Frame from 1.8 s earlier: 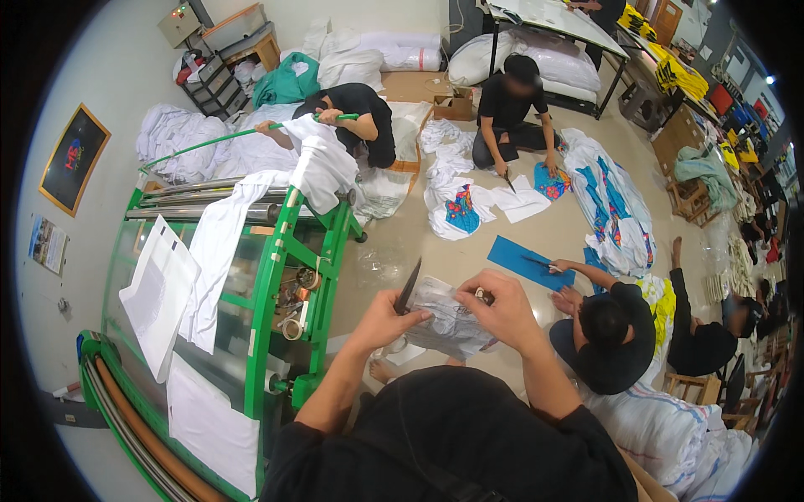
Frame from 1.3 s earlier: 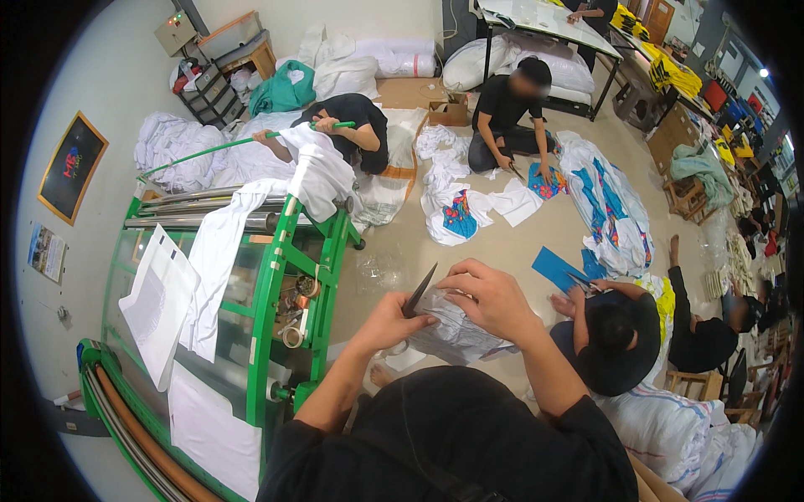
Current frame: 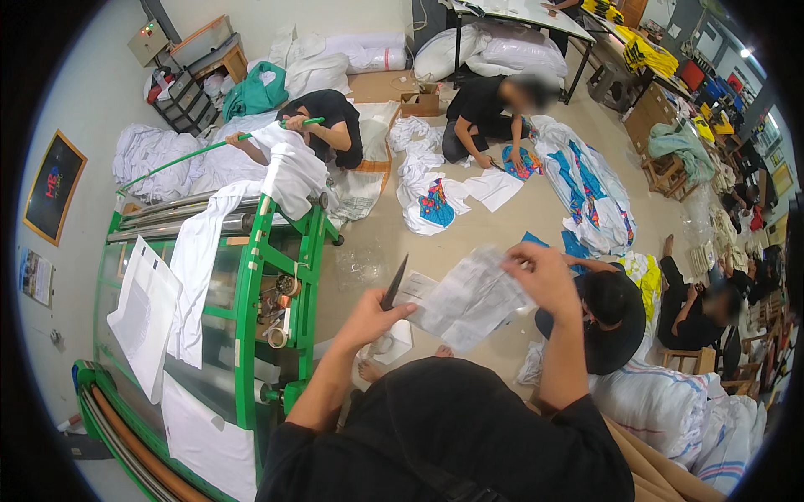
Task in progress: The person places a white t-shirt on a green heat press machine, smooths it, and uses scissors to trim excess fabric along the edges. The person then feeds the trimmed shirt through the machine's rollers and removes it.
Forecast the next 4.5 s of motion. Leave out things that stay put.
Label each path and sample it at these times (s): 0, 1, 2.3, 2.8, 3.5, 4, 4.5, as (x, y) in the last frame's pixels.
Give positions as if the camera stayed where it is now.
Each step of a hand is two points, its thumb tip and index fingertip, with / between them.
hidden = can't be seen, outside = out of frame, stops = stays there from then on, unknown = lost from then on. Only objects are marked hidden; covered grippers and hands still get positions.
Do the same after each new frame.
white-handled scissors: (387, 302) (409, 310) (398, 303) (391, 303) (396, 304) (375, 296) (385, 297)
clipped bundle of printed papers: (462, 300) (444, 313) (437, 302) stops
left hand: (415, 308)/(410, 311) (430, 318)/(434, 311) (417, 305)/(417, 294) (421, 305)/(412, 293) (415, 305)/(412, 302) (395, 292)/(391, 288) (403, 294)/(399, 291)
right hand: (504, 266)/(508, 258) (453, 306)/(453, 301) (454, 305)/(454, 297) (454, 299)/(457, 292) (453, 305)/(458, 299) (461, 369)/(446, 348) (471, 366)/(460, 343)

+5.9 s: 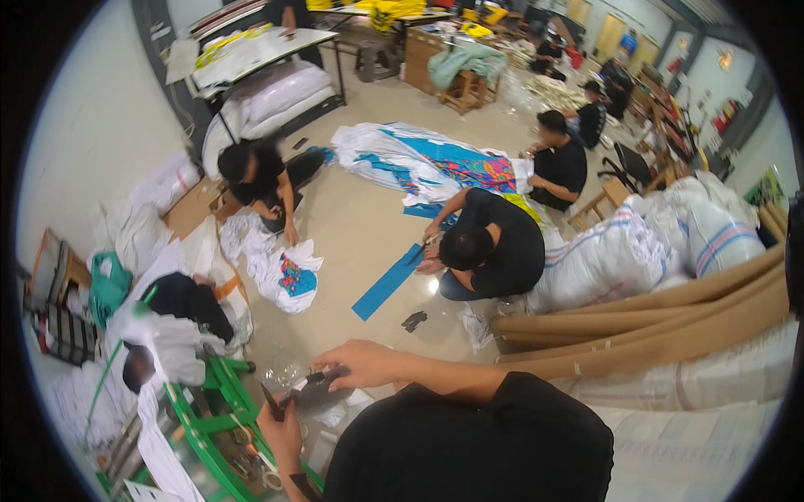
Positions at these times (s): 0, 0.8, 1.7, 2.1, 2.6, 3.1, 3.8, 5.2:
white-handled scissors: (276, 412) (297, 395) (258, 501) outside outside outside outside (229, 491)
clipped bundle of printed papers: (314, 392) (333, 379) (271, 478) (244, 482) (224, 469) (207, 472) stops
left hand: (290, 401)/(287, 396) (312, 394)/(305, 386) (269, 497)/(260, 493) outside outside outside outside outside
right hand: (333, 388)/(316, 362) (356, 358)/(348, 354) (271, 456)/(256, 460) (237, 460)/(229, 460) (203, 453)/(205, 450) (200, 466)/(190, 461) outside (239, 501)/(242, 492)

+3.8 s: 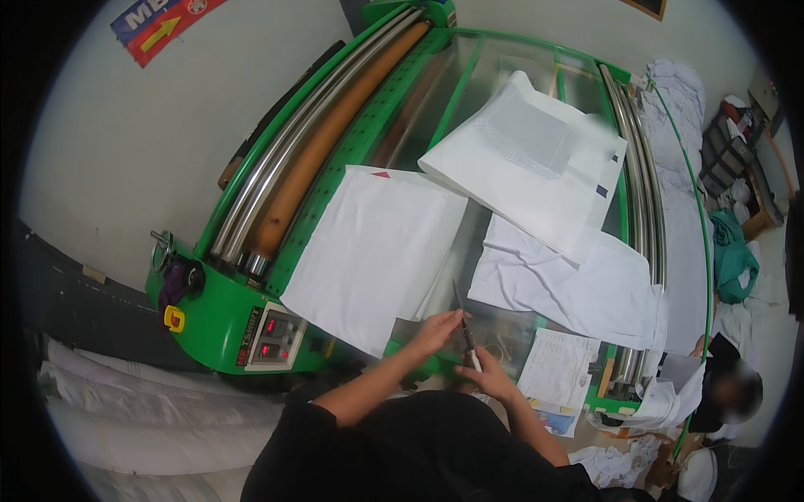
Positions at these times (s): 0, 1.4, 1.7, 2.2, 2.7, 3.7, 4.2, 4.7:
white-handled scissors: (467, 336) (522, 371) (496, 378) (494, 345) (491, 338) (505, 318) (523, 316) (541, 328)
white fabric piece: (374, 255) (411, 281) (412, 273) (415, 274) (416, 275) (411, 275) (421, 276) (436, 280)
white pattern paper sheet: (427, 286) (391, 354) (396, 353) (382, 342) (391, 339) stops
left hand: (458, 314)/(465, 318) (368, 309)/(408, 292) (428, 338)/(432, 324) (455, 355)/(452, 349) (364, 248)/(363, 248) (401, 349)/(400, 343) (416, 359)/(422, 346) (415, 356)/(419, 316)
right hand: (456, 366)/(463, 351) (506, 368)/(508, 375) (490, 372)/(492, 367) (479, 345)/(489, 350) (481, 339)/(492, 345) (487, 319)/(504, 326) (511, 313)/(521, 320) (532, 330)/(545, 330)

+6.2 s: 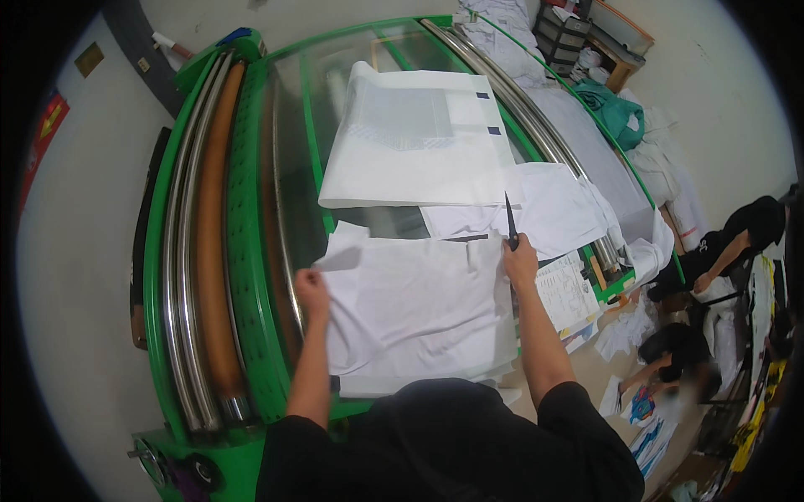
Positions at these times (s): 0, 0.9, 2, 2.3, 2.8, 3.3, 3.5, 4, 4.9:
white-handled scissors: (514, 238) (508, 225) (518, 336) (512, 338) (527, 332) (527, 337) (526, 345) (522, 348) (526, 293)
white fabric piece: (415, 305) (395, 299) (407, 297) (402, 297) (401, 296) (405, 303) stops
left hand: (318, 271)/(315, 276) (308, 257)/(300, 254) (338, 362)/(313, 364) (338, 355)/(327, 360) (324, 354)/(328, 350) (323, 368)/(320, 372) (321, 365)/(321, 368) (315, 362)/(317, 363) (390, 365)/(359, 327)
right hand: (506, 241)/(515, 244) (502, 228)/(511, 227) (504, 343)/(518, 342) (502, 342)/(514, 341) (517, 332)/(522, 333) (518, 342)/(518, 340) (516, 346)/(516, 346) (511, 351)/(513, 357) (514, 299)/(523, 299)

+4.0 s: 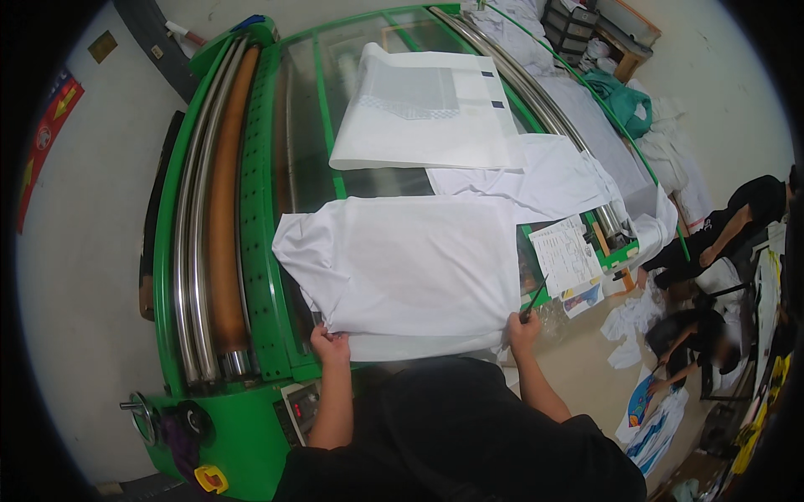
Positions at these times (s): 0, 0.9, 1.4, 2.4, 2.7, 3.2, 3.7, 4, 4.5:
white-handled scissors: (526, 311) (530, 258) (507, 235) (560, 207) (516, 286) (513, 347) (499, 363) (479, 371) (411, 372)
white fabric piece: (408, 266) (408, 264) (399, 269) (438, 253) (435, 249) (438, 260) (446, 256) (442, 259) (449, 258)
white pattern paper sheet: (425, 346) (425, 346) (425, 346) (485, 330) (477, 330) (497, 323) stops
left hand: (319, 321)/(321, 323) (393, 321)/(364, 283) unknown
right hand: (515, 313)/(517, 320) (518, 263)/(527, 264) (492, 247)/(506, 243) (545, 211)/(556, 204) (514, 265)/(510, 274) (499, 371)/(511, 342) (529, 384)/(502, 374) (486, 402)/(477, 371) (419, 408)/(411, 371)

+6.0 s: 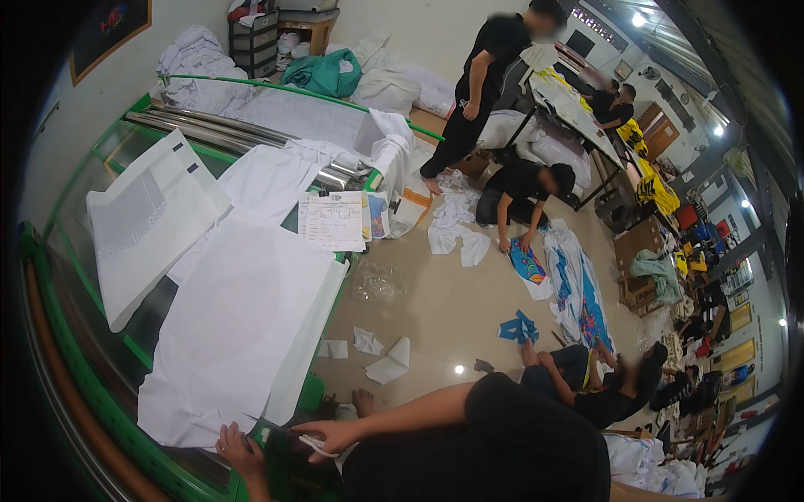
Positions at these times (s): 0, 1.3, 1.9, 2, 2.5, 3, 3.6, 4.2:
white-handled scissors: (291, 434) (291, 423) (283, 418) (284, 418) (268, 411) (250, 404) (228, 387) (208, 374)
white fabric piece: (232, 329) (220, 349) (218, 353) (219, 352) (218, 353) (219, 351) stops
left hand: (245, 438)/(241, 434) (257, 433)/(249, 427) (260, 430)/(251, 425) (260, 430)/(250, 425) (262, 431)/(251, 424) (264, 430)/(251, 423) (269, 432)/(257, 424) (274, 433)/(261, 425)
right hand: (312, 462)/(291, 430) (306, 445)/(293, 419) (294, 440)/(286, 416) (295, 440)/(286, 416) (277, 428)/(271, 409) (252, 419)/(252, 403) (234, 406)/(237, 389) (208, 386)/(214, 379)

